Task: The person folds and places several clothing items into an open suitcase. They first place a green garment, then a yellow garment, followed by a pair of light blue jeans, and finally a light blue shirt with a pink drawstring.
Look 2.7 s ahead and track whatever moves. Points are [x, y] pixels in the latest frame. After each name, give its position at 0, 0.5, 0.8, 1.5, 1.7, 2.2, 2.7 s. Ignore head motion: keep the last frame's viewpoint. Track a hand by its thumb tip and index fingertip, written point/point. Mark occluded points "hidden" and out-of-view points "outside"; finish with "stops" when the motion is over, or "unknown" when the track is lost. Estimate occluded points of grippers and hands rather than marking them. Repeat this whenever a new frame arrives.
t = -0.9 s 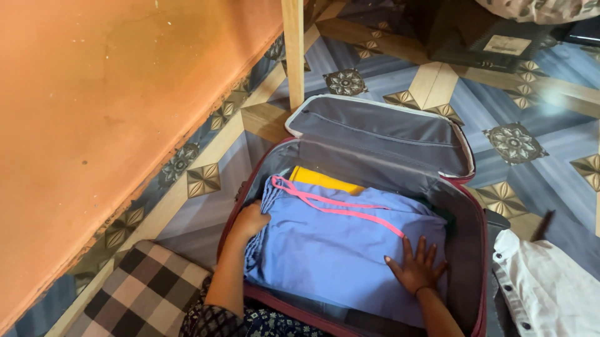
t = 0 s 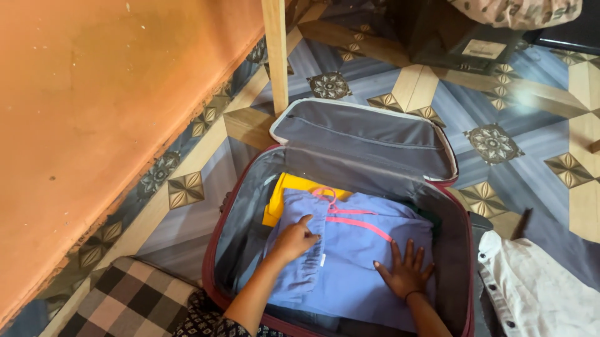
left hand: [319, 238]/[310, 215] [329, 258]/[316, 229] [327, 257]/[317, 228] [327, 256]/[318, 227] [327, 256]/[317, 228] [327, 255]/[317, 229] [301, 228]/[283, 206]

